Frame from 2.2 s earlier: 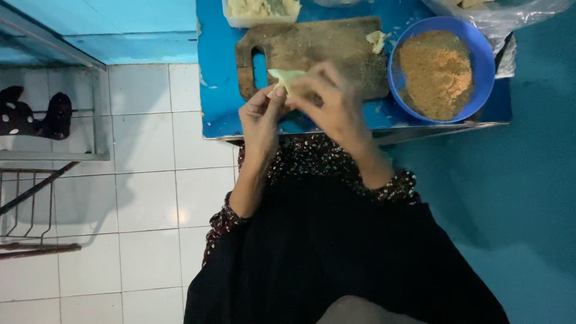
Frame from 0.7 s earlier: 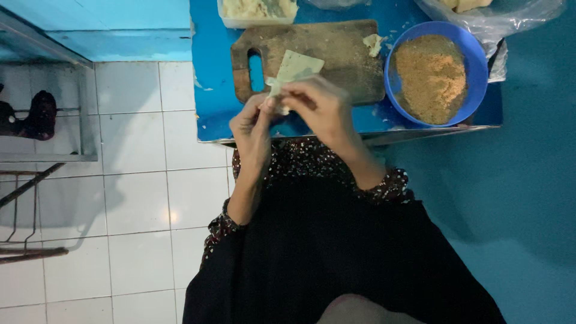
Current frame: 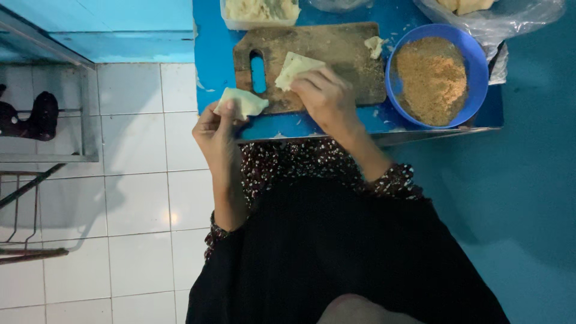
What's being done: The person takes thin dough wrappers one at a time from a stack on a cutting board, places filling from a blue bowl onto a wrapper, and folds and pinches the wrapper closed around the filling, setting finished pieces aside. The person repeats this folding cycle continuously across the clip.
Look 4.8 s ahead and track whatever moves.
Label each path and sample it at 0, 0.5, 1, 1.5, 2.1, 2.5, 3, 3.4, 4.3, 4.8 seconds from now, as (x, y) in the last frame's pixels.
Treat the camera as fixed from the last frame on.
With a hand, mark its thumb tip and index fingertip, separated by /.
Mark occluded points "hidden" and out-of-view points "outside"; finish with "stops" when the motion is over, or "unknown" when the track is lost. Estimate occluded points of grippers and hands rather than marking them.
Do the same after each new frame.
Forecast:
left hand: (231, 102)/(233, 99) (263, 106)/(248, 80) (303, 166)/(299, 117) (318, 82)/(313, 56) (312, 106)/(299, 83) (305, 104)/(295, 85) (296, 103)/(283, 96) (273, 99)/(264, 94) (280, 86)/(273, 83) (285, 83)/(277, 82)
right hand: (300, 84)/(298, 82) (308, 37)/(291, 12) (276, 17)/(274, 8) (323, 23)/(301, 11) (317, 82)/(294, 54) (350, 67)/(328, 39) (401, 87)/(391, 49) (393, 100)/(390, 59) (299, 85)/(290, 64) (317, 88)/(325, 79)

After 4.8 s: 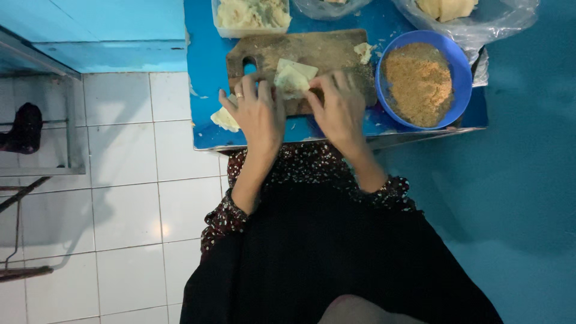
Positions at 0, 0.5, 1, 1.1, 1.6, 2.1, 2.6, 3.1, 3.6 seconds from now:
left hand: (276, 90)/(269, 88) (279, 91)/(281, 81) (282, 92)/(281, 84) (281, 95)/(281, 88) (284, 83)/(277, 78) (280, 88)/(278, 81) (278, 85)/(279, 78) (280, 80)/(276, 71) (277, 79)/(275, 71)
right hand: (309, 93)/(316, 85) (305, 89)/(306, 75) (300, 88)/(300, 77) (301, 88)/(301, 80) (294, 80)/(301, 76) (295, 82)/(295, 77) (298, 85)/(300, 80) (295, 76)/(294, 70) (291, 75)/(291, 69)

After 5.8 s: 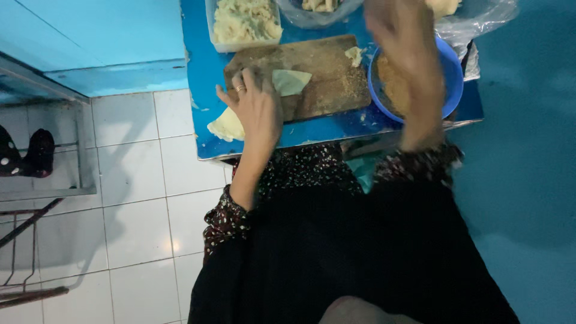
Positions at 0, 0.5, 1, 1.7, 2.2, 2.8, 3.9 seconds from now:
thin square dough wrapper: (290, 82) (290, 82) (290, 82) (272, 95) (279, 92) (273, 88) (272, 88)
left hand: (270, 92)/(266, 74) (295, 52)/(284, 51) (264, 101)/(259, 85) (266, 104)/(265, 93) (278, 98)/(276, 84) (281, 115)/(280, 100) (277, 103)/(270, 94)

